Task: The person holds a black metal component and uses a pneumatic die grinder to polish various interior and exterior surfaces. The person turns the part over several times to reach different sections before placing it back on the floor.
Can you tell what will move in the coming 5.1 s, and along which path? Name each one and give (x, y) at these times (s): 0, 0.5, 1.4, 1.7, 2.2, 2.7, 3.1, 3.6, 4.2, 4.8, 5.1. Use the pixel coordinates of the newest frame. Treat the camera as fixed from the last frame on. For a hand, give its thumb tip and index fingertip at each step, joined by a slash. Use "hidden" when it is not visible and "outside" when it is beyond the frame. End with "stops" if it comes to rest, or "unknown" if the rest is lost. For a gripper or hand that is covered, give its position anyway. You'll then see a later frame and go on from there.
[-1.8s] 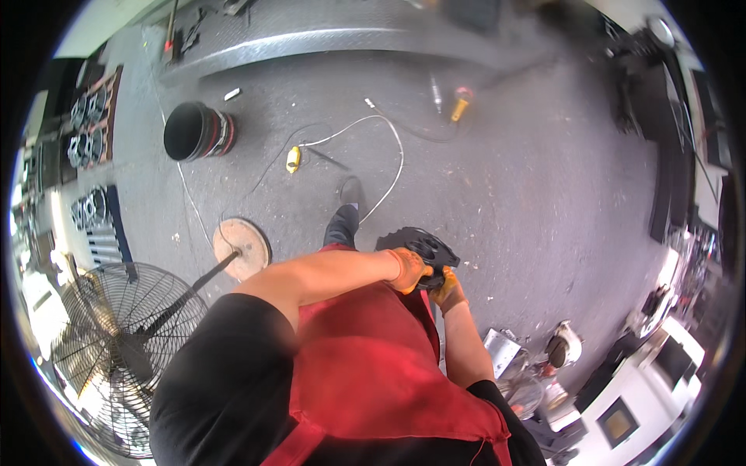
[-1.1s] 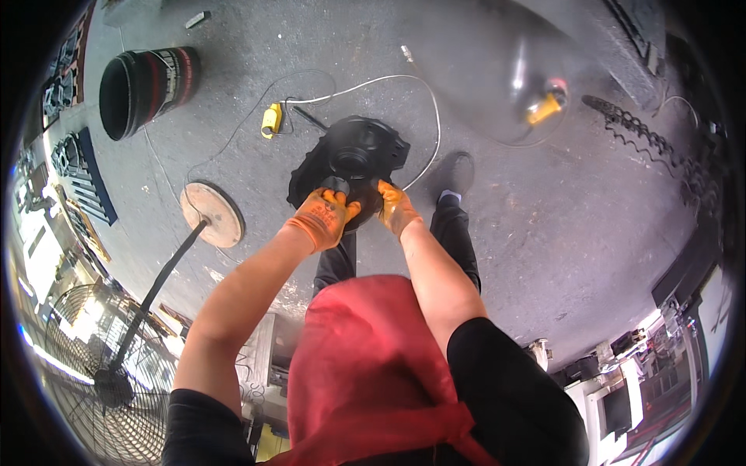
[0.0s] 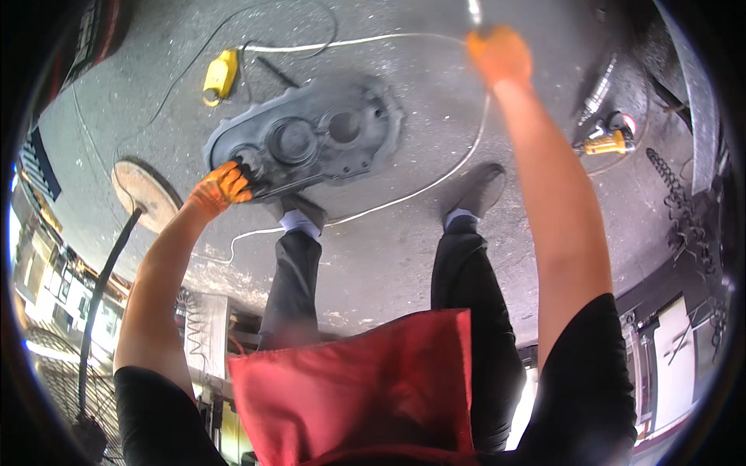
black metal gearbox cover: (301, 140) (318, 120) (312, 120) (312, 120) (312, 120) (312, 120) (312, 120) (312, 120) (312, 120) (317, 116) (316, 159)
silver pneumatic die grinder: (598, 93) (598, 93) (577, 109) (661, 227) (705, 342) (679, 370) (654, 363) (649, 339) (641, 275) (596, 161) (601, 167)
air hose with metal coupler: (480, 41) (494, 99) (639, 224) (670, 266) (695, 340) (642, 369) (592, 427) outside (530, 309) (534, 266) (535, 266)
left hand: (239, 194)/(242, 188) (274, 180)/(277, 166) (519, 176)/(515, 143) (596, 243)/(576, 171) (596, 324)/(612, 288) (548, 369)/(554, 349) (548, 364)/(545, 346) (388, 296)/(377, 258) (255, 152)/(237, 155) (249, 126)/(219, 107) (258, 187)/(227, 181)
right hand: (474, 34)/(488, 35) (474, 95)/(480, 85) (568, 88)/(568, 92) (663, 212)/(654, 184) unknown

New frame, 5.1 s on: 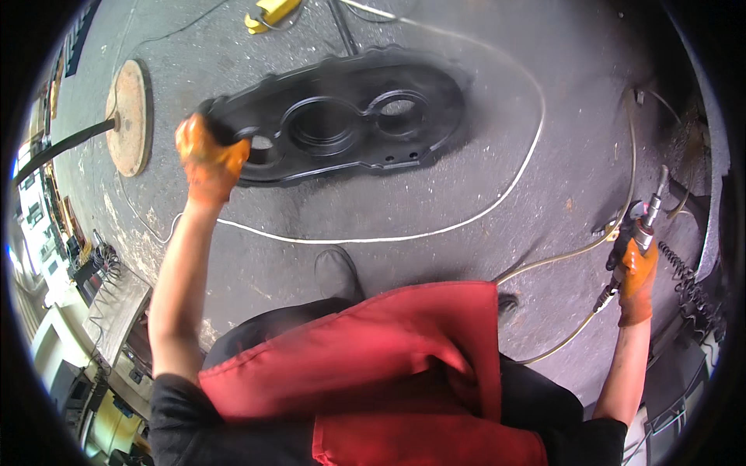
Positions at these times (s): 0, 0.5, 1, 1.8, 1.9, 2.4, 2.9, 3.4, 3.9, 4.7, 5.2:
black metal gearbox cover: (332, 120) (324, 146) (326, 145) (325, 143) (330, 147) (330, 231) (333, 234) (325, 243) (327, 234) (359, 142) (343, 141)
silver pneumatic die grinder: (641, 233) (636, 232) (628, 242) (633, 228) (636, 233) (624, 220) (614, 201) (587, 183) (597, 190) (638, 247) (621, 236)
air hose with metal coupler: (554, 349) (539, 349) (547, 355) (546, 359) (543, 364) (536, 360) (537, 344) (517, 345) (529, 344) (537, 367) (535, 367)
left hand: (240, 139)/(215, 106) (229, 181)/(194, 148) (253, 173)/(225, 151) (300, 132)/(296, 99) (301, 143)/(298, 113) (297, 246)/(301, 247) (295, 257)/(305, 242) (296, 283)/(304, 268) (295, 267)/(306, 253) (336, 94)/(328, 71) (312, 107)/(305, 99)
right hand: (626, 232)/(625, 230) (619, 229)/(616, 227) (608, 243)/(610, 237) (616, 227)/(615, 226) (616, 232)/(616, 230) (604, 220)/(604, 216) (595, 206)/(591, 202) (567, 188)/(565, 185) (578, 192)/(577, 193) (619, 243)/(616, 236) (604, 238)/(601, 236)

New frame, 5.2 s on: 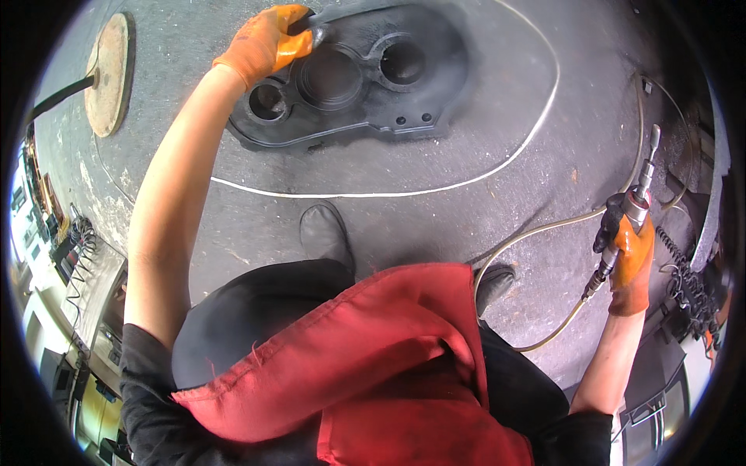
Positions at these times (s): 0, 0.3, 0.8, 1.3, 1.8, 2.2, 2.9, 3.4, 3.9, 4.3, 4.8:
black metal gearbox cover: (340, 77) (337, 79) (337, 79) (340, 73) (312, 57) (283, 61) (279, 81) (237, 89) (280, 82) (304, 74) (296, 59)
silver pneumatic die grinder: (634, 207) (637, 196) (622, 180) (607, 209) (624, 216) (608, 203) (617, 205) (597, 216) (443, 170) (365, 125) (359, 126)
air hose with metal coupler: (542, 343) (542, 339) (533, 339) (529, 365) (533, 363) (540, 352) (536, 359) (536, 367) (502, 329) (527, 326) (601, 271)
left hand: (309, 40)/(302, 34) (244, 46)/(238, 29) (332, 162)/(318, 100) (332, 123)/(340, 103) (226, 105)/(251, 64) (224, 96)/(164, 82) (265, 105)/(273, 97) (211, 98)/(207, 77) (274, 33)/(261, 8) (289, 33)/(272, 6) (279, 39)/(264, 10)
right hand: (617, 207)/(613, 206) (619, 190)/(615, 190) (601, 178)/(597, 176) (586, 213)/(588, 198) (601, 215)/(603, 211) (585, 194)/(586, 195) (594, 206)/(596, 203) (576, 225)/(578, 214) (442, 185)/(456, 161) (375, 141)/(385, 120) (371, 138)/(374, 123)

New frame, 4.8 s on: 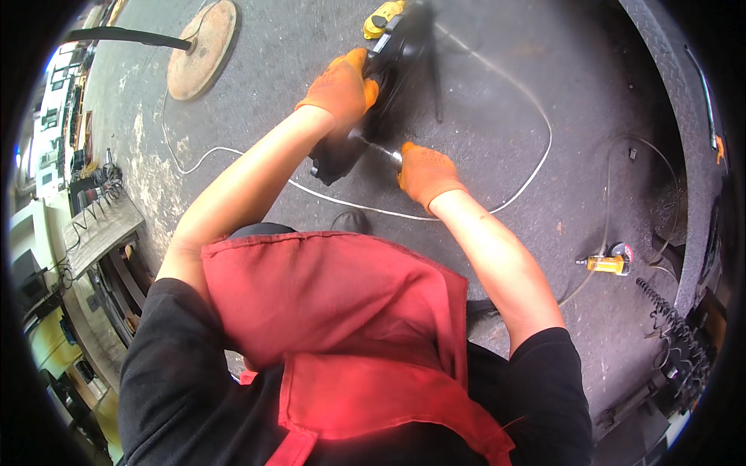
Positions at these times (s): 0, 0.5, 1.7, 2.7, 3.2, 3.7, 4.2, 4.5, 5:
air hose with metal coupler: (574, 294) (570, 288) (571, 281) (579, 280) (582, 288) (578, 272) (579, 281) stops

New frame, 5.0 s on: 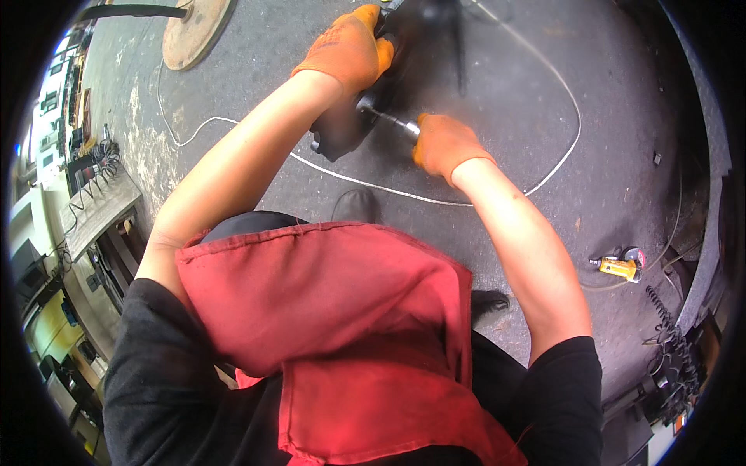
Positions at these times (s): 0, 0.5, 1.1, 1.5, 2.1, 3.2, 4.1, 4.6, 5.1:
silver pneumatic die grinder: (413, 129) (417, 131) (417, 124) (417, 123) (419, 127) (396, 143) (411, 129) (417, 125) (419, 127)
air hose with metal coupler: (598, 289) (598, 288) (598, 282) (599, 291) (599, 292) (593, 306) (598, 299) stops
right hand: (427, 144)/(428, 136) (431, 143)/(432, 134) (433, 138)/(432, 132) (433, 138)/(432, 131) (431, 140)/(432, 130) (412, 160)/(417, 148) (425, 149)/(428, 142) (428, 142)/(433, 132) (432, 141)/(432, 131)

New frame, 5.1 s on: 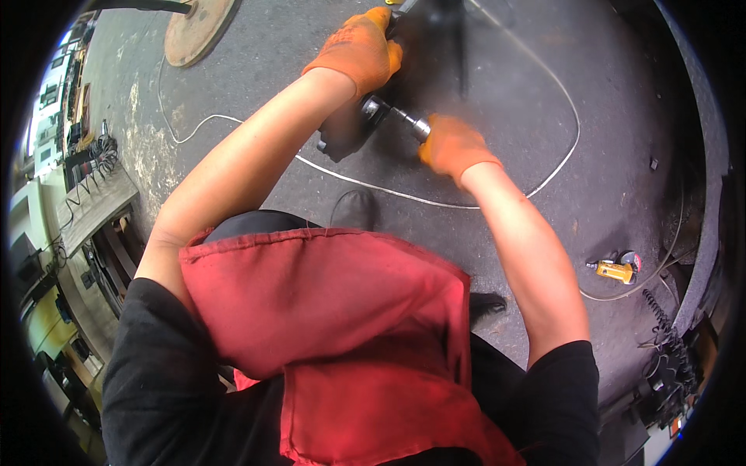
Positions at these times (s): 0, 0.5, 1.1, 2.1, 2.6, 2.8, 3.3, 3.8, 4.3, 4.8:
black metal gearbox cover: (399, 72) (398, 72) (358, 57) (365, 56) (411, 65) (420, 66) (372, 73) (391, 66) (431, 57) (434, 62)
silver pneumatic die grinder: (421, 129) (421, 129) (511, 225) (511, 216) (510, 208) (510, 211) (508, 238) (515, 173) (495, 98) (487, 86)
air hose with metal coupler: (598, 298) (598, 293) (598, 281) (586, 251) (578, 247) (576, 249) (574, 272) (597, 232) (628, 248) (621, 283)
left hand: (396, 40)/(386, 27) (398, 41)/(387, 22) (308, 56)/(309, 42) (309, 74)/(304, 63) (320, 127)/(312, 112) (318, 116)/(318, 92) (320, 67)/(322, 61) (341, 68)/(329, 65) (391, 87)/(378, 75) (393, 80)/(394, 72)
right hand: (434, 144)/(434, 134) (433, 147)/(436, 138) (501, 232)/(509, 226) (501, 219)/(510, 219) (498, 211)/(507, 210) (498, 215)/(507, 214) (497, 241)/(504, 242) (507, 177)/(515, 173) (502, 112)/(508, 107) (499, 102)/(499, 94)

